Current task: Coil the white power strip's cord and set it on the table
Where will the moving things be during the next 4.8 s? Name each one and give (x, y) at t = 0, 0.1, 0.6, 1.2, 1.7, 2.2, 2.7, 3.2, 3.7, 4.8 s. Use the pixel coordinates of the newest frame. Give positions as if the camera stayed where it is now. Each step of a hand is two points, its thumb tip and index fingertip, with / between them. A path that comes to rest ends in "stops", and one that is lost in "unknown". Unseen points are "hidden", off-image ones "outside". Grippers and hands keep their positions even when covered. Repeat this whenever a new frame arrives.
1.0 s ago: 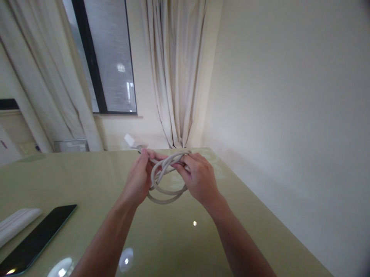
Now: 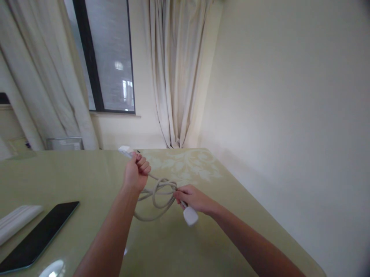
white power strip with cord: (159, 189) (159, 194) (163, 195) (150, 189) (140, 184) (134, 182) (125, 178) (125, 178) (125, 178) (146, 173)
left hand: (137, 150)/(138, 160) (136, 151)/(135, 161) (148, 166)/(146, 173) (137, 186)/(132, 201) (134, 195)/(134, 192) (139, 201)/(145, 196) (132, 204)/(136, 207) (146, 215)/(149, 222) (168, 199)/(172, 197) (152, 165)/(148, 171)
right hand: (173, 193)/(179, 204) (175, 199)/(184, 207) (179, 189)/(181, 198) (165, 182)/(167, 184) (165, 187)/(164, 180) (162, 191)/(163, 184) (163, 192)/(161, 187) (158, 198)/(158, 198) (163, 190)/(161, 194) (164, 178)/(166, 173)

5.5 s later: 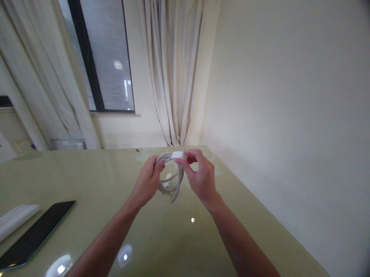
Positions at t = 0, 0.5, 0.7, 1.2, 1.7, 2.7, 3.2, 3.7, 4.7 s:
white power strip with cord: (170, 175) (167, 177) (171, 178) (166, 177) (169, 180) (185, 187) (186, 186) (191, 177) (160, 153)
left hand: (163, 159)/(166, 161) (162, 159)/(167, 158) (171, 164)/(174, 156) (166, 160)/(167, 164) (169, 167)/(165, 160) (169, 190)/(173, 183) (180, 192)/(179, 194) (192, 196)/(191, 192) (162, 157)/(155, 163)
right hand: (178, 158)/(184, 154) (169, 171)/(173, 171) (170, 167)/(174, 170) (173, 165)/(174, 161) (174, 162)/(182, 157) (203, 147)/(202, 143) (206, 147)/(205, 142) (206, 150)/(208, 140) (162, 181)/(161, 174)

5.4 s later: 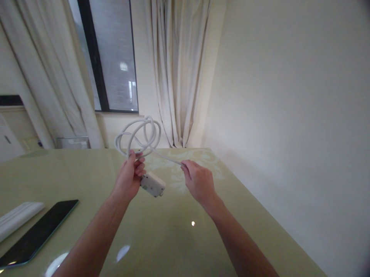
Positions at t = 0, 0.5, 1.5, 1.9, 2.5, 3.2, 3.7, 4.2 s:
white power strip with cord: (144, 152) (178, 162) (167, 166) (162, 167) (164, 176) (157, 175) (167, 184) (173, 194)
left hand: (135, 149)/(141, 155) (174, 169)/(170, 183) (166, 162)/(166, 157) (158, 166)/(161, 164) (159, 168)/(157, 169) (150, 160)/(152, 159) (149, 155)/(156, 159) (158, 173)/(164, 163)
right hand: (183, 167)/(180, 165) (182, 161)/(181, 160) (187, 169)/(183, 170) (190, 153)/(179, 143) (185, 153)/(193, 157) (229, 136)/(231, 133) (223, 140)/(226, 132) (229, 139)/(228, 130)

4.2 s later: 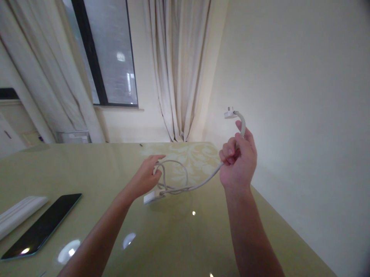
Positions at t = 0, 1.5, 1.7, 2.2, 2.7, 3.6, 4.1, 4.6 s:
white power strip with cord: (176, 189) (164, 171) (159, 174) (160, 175) (163, 167) (172, 171) (170, 171) (183, 186)
left hand: (160, 168)/(167, 157) (146, 144)/(143, 154) (140, 142)/(135, 154) (155, 149)/(155, 162) (187, 174)/(181, 185) (191, 182)/(186, 190) (187, 180)/(183, 185) (194, 218)/(187, 226)
right hand: (237, 132)/(236, 123) (197, 149)/(192, 163) (196, 149)/(192, 161) (182, 151)/(182, 161) (185, 149)/(178, 151) (194, 154)/(194, 159) (191, 154)/(191, 161) (211, 137)/(208, 145)

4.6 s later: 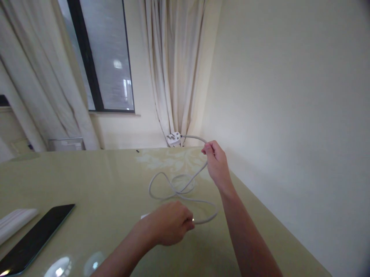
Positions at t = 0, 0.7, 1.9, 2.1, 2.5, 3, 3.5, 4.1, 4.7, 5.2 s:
white power strip with cord: (180, 192) (195, 188) (181, 186) (180, 183) (181, 183) (183, 189) (183, 196) (164, 198) (169, 205) (170, 201)
left hand: (192, 224)/(185, 233) (174, 183)/(173, 178) (164, 171)/(167, 163) (161, 165)/(162, 155) (156, 176)/(158, 162) (172, 178)/(172, 179) (181, 190)/(179, 187) (155, 158)/(151, 174) (177, 172)/(175, 191) (181, 174)/(173, 193)
right hand: (206, 143)/(203, 150) (232, 135)/(226, 145) (215, 138)/(220, 152) (217, 139)/(222, 153) (211, 142)/(216, 157) (217, 139)/(218, 159) (216, 142)/(215, 162) (181, 161)/(186, 174) (171, 162)/(175, 150) (180, 157)/(179, 161)

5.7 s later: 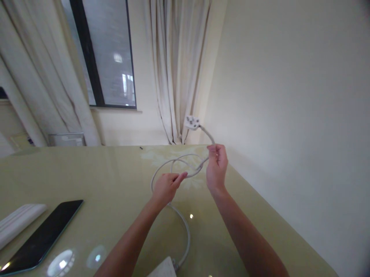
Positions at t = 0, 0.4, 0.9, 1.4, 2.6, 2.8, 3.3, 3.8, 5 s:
white power strip with cord: (179, 181) (176, 182) (184, 185) (190, 179) (201, 201) (208, 199) (199, 185) (193, 176) (172, 214)
left hand: (185, 171)/(175, 187) (165, 165)/(164, 172) (170, 171)/(166, 179) (162, 153)/(162, 142) (187, 223)/(187, 208) (167, 258)/(168, 240) (143, 165)/(144, 168) (155, 195)/(150, 188) (127, 180)/(123, 191)
right hand: (213, 146)/(210, 149) (280, 144)/(265, 152) (278, 142)/(264, 146) (244, 137)/(232, 142) (280, 106)/(277, 122) (254, 117)/(251, 132) (221, 119)/(220, 124) (212, 183)/(216, 158) (177, 231)/(183, 230)

